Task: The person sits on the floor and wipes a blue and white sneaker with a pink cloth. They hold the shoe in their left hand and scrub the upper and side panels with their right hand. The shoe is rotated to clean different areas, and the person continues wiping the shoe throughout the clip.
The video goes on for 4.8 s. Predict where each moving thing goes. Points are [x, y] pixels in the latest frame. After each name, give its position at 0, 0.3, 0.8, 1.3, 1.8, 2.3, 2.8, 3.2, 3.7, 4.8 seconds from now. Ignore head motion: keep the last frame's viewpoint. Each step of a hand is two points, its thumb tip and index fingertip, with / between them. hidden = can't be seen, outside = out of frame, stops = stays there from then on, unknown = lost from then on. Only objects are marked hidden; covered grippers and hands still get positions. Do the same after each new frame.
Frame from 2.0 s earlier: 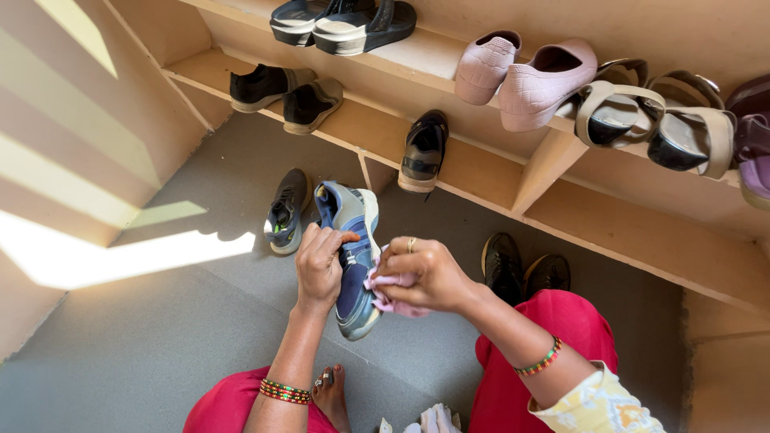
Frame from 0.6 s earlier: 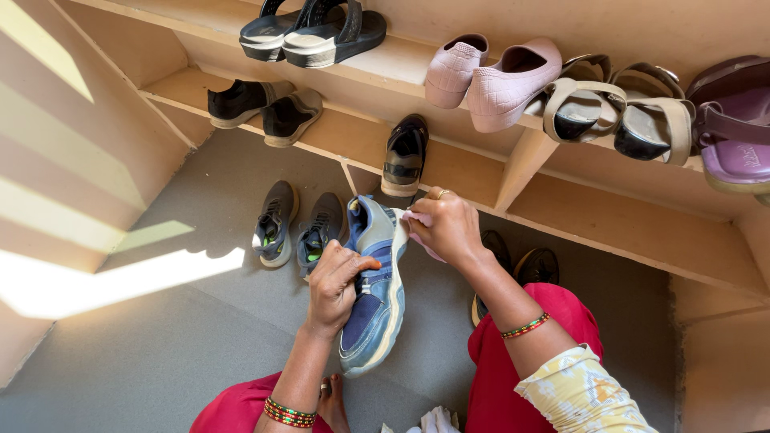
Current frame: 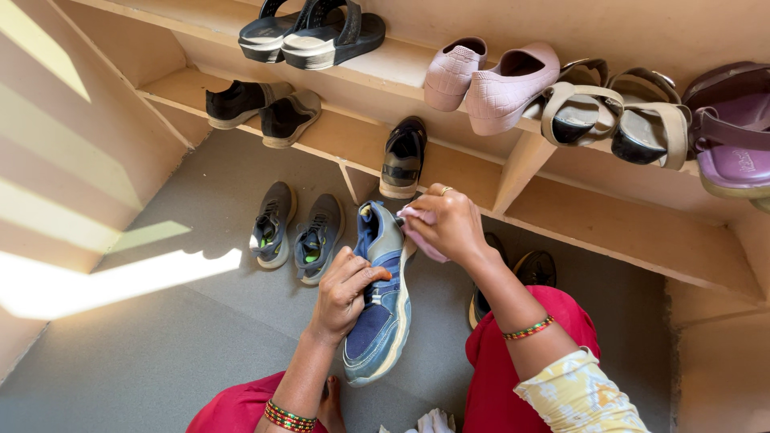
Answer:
blue and white sneaker: [379, 292] [383, 296] [390, 297] [391, 292] [380, 283] [355, 263] [332, 262] [327, 266] [341, 264] [350, 261]
pink cloth: [420, 232] [411, 245] [415, 246] [431, 249] [428, 258] [428, 299] [415, 317] [394, 254] [402, 226] [390, 241]
left hand: [370, 281]/[386, 271] [374, 284]/[391, 272] [382, 284]/[398, 273] [377, 281]/[394, 267] [365, 267]/[380, 255] [343, 245]/[356, 236] [315, 251]/[329, 237] [300, 254]/[307, 244] [316, 260]/[317, 251] [320, 256]/[325, 255]
right hand: [408, 220]/[409, 208] [394, 239]/[393, 228] [398, 241]/[396, 229] [417, 222]/[421, 212] [409, 234]/[414, 222] [398, 280]/[403, 275] [387, 306]/[384, 294] [385, 273]/[379, 258] [386, 246]/[386, 231] [374, 261]/[374, 251]

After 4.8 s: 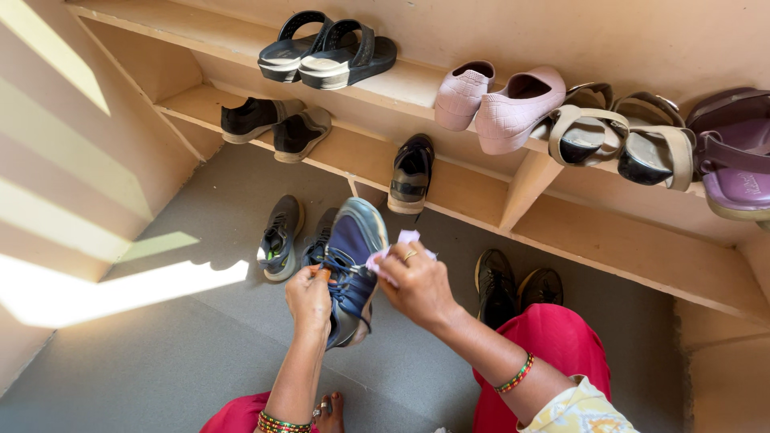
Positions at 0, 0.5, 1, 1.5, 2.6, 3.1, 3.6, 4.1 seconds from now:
blue and white sneaker: [354, 272] [352, 271] [332, 258] [322, 255] [315, 256] [298, 249] [300, 252] [313, 258]
pink cloth: [395, 253] [388, 238] [384, 270] [396, 268] [358, 271] [370, 265] [382, 281] [386, 265]
left hand: [325, 267]/[329, 266] [324, 268]/[330, 267] [309, 264]/[311, 262] [303, 265]/[304, 266] [301, 267]/[304, 265] [283, 260]/[284, 259] [283, 264]/[283, 263] [293, 268]/[294, 265]
right hand: [378, 272]/[378, 262] [373, 247]/[375, 237] [374, 266]/[376, 256] [374, 291]/[371, 287] [348, 289]/[350, 278] [359, 280]/[362, 270] [365, 304]/[362, 300] [366, 290]/[368, 280]

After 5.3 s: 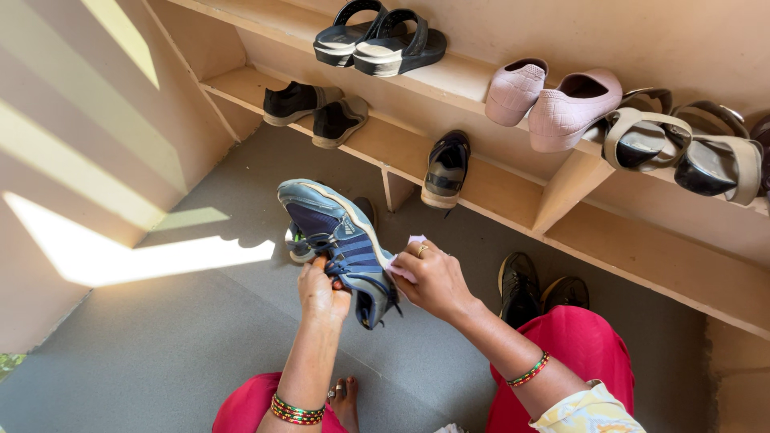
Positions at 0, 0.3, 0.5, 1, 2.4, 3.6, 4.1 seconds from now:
pink cloth: [405, 259] [404, 255] [386, 260] [398, 258] [411, 248] [389, 255] [404, 257]
left hand: [322, 249]/[323, 249] [323, 249]/[323, 248] [339, 253]/[339, 250] [334, 250]/[335, 248] [333, 251]/[335, 248] [330, 255]/[328, 254] [321, 255]/[320, 253]
right hand: [392, 275]/[398, 266] [388, 275]/[396, 265] [374, 293]/[376, 280] [384, 289]/[392, 276] [398, 263]/[403, 253] [375, 293]/[376, 282] [387, 271]/[396, 264]

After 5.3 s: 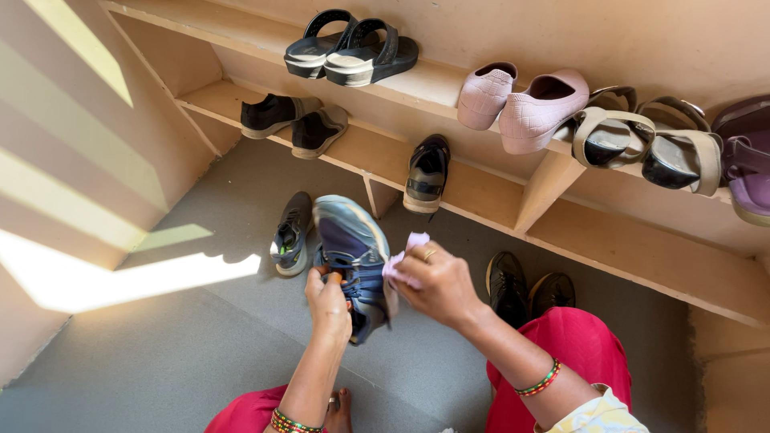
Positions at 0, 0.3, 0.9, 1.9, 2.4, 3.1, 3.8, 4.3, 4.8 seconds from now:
blue and white sneaker: [355, 265] [381, 288] [376, 305] [379, 291] [389, 299] [395, 294] [390, 290] [390, 291] [384, 291]
pink cloth: [404, 260] [430, 225] [442, 272] [381, 300] [427, 243] [427, 232] [438, 238] [441, 238] [409, 257]
left hand: [337, 272]/[338, 267] [372, 280]/[369, 277] [379, 286]/[380, 281] [354, 289]/[371, 279] [373, 295]/[390, 290] [371, 302]/[392, 293] [365, 296]/[386, 287] [361, 298]/[382, 291] [359, 294]/[378, 286]
right hand: [390, 276]/[394, 268] [407, 245]/[414, 238] [431, 264]/[433, 258] [370, 323]/[374, 315] [414, 260]/[414, 251] [427, 236]/[427, 226] [422, 256]/[419, 247] [433, 228]/[434, 224] [390, 284]/[387, 271]

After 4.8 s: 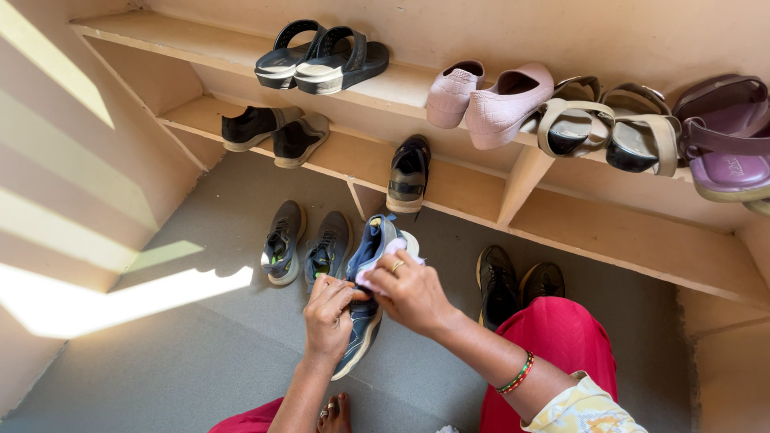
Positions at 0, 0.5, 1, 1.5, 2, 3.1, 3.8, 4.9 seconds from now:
blue and white sneaker: [368, 295] [371, 287] [360, 280] [337, 276] [326, 272] [328, 276] [318, 282] [345, 285]
pink cloth: [390, 260] [421, 247] [404, 256] [376, 317] [362, 306] [375, 292] [369, 315] [379, 276]
left hand: [344, 300]/[362, 291] [339, 296]/[359, 286] [331, 295]/[349, 280] [314, 285]/[327, 272] [308, 282]/[318, 269] [315, 281]/[328, 271] [306, 287]/[314, 274] [326, 295]/[339, 286]
right hand: [373, 288]/[369, 275] [417, 234]/[419, 227] [399, 246]/[398, 241] [366, 315]/[360, 302] [354, 328]/[349, 311] [356, 325]/[358, 315] [352, 357]/[349, 344] [370, 288]/[377, 282]

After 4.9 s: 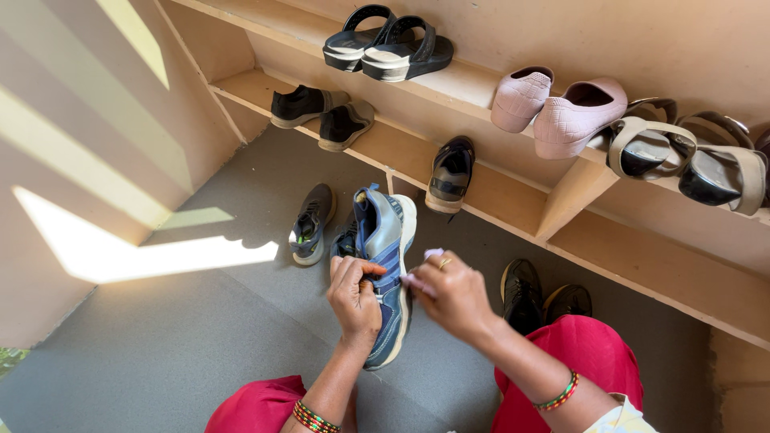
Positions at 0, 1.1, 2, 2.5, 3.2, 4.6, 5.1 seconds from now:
blue and white sneaker: [385, 274] [382, 274] [369, 283] [381, 282] [385, 288] [351, 285] [375, 290]
pink cloth: [421, 271] [422, 274] [430, 297] [427, 264] [406, 293] [412, 305] [456, 257]
left hand: [364, 281]/[380, 274] [361, 280]/[375, 273] [352, 274]/[361, 268] [362, 283]/[375, 274] [367, 285]/[379, 280] [333, 271]/[342, 263] [359, 277]/[357, 267]
right hand: [410, 281]/[418, 276] [402, 307]/[405, 296] [402, 332]/[396, 318] [411, 292]/[411, 282] [399, 317]/[396, 304] [398, 347]/[396, 331] [439, 262]/[441, 244]

